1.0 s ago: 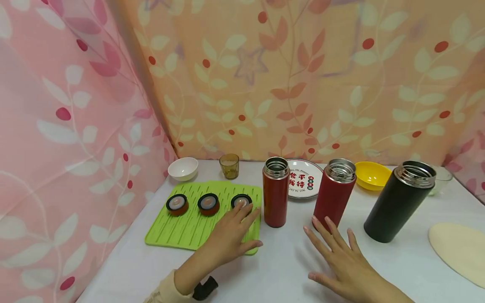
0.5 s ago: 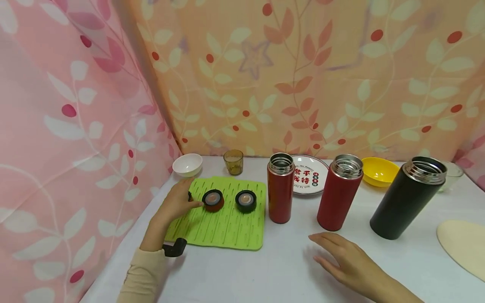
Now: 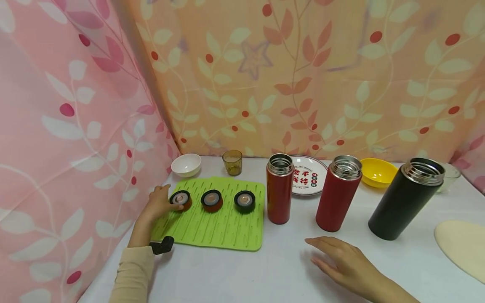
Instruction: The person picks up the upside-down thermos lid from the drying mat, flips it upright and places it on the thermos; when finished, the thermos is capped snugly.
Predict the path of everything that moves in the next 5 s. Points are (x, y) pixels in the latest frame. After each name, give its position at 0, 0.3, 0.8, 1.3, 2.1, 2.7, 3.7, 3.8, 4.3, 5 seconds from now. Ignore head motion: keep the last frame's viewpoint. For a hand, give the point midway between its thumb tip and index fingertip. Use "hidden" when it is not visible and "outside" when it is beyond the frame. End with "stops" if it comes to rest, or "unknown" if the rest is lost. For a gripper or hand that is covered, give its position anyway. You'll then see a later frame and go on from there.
small red thermos lid with steel top: (180, 201) (180, 200) (193, 188) (234, 188) (293, 220) (294, 214) (295, 211) (294, 210) (272, 163) (279, 156)
left hand: (175, 198) (178, 201) (192, 189) (232, 191) (290, 224) (285, 211) (287, 208) (288, 208) (267, 163) (273, 155)
right hand: (307, 254) (306, 254) (307, 251) (302, 238) (302, 217) (304, 215) (301, 210) (301, 209) (294, 192) (284, 180)

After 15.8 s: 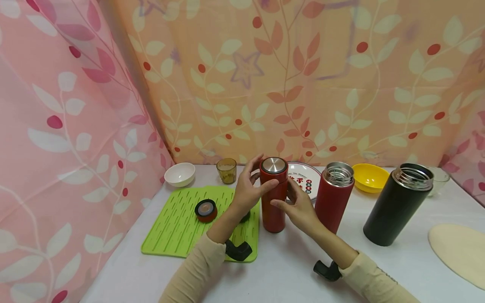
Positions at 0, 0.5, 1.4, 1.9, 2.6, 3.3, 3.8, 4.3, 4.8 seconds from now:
left hand: (270, 166) (268, 169) (268, 164) (272, 169) (272, 170) (265, 171) (225, 187) (203, 205) (202, 209)

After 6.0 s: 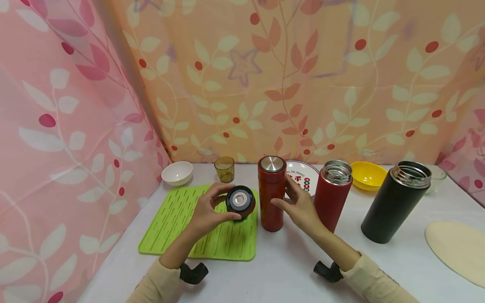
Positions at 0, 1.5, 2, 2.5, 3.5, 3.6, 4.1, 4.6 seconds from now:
wide red thermos lid with steel top: (240, 201) (278, 204) (282, 206) (283, 206) (311, 181) (316, 176) (334, 165) (338, 168)
left hand: (236, 201) (269, 203) (273, 206) (277, 204) (305, 178) (311, 174) (332, 160) (337, 163)
right hand: (278, 186) (290, 198) (290, 198) (290, 204) (344, 194) (340, 192) (335, 192) (336, 192)

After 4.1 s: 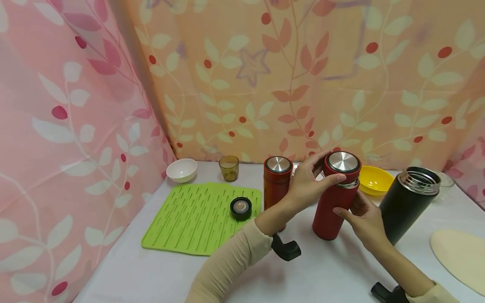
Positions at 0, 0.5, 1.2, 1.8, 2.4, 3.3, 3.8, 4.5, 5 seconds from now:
left hand: (338, 162) (344, 166) stops

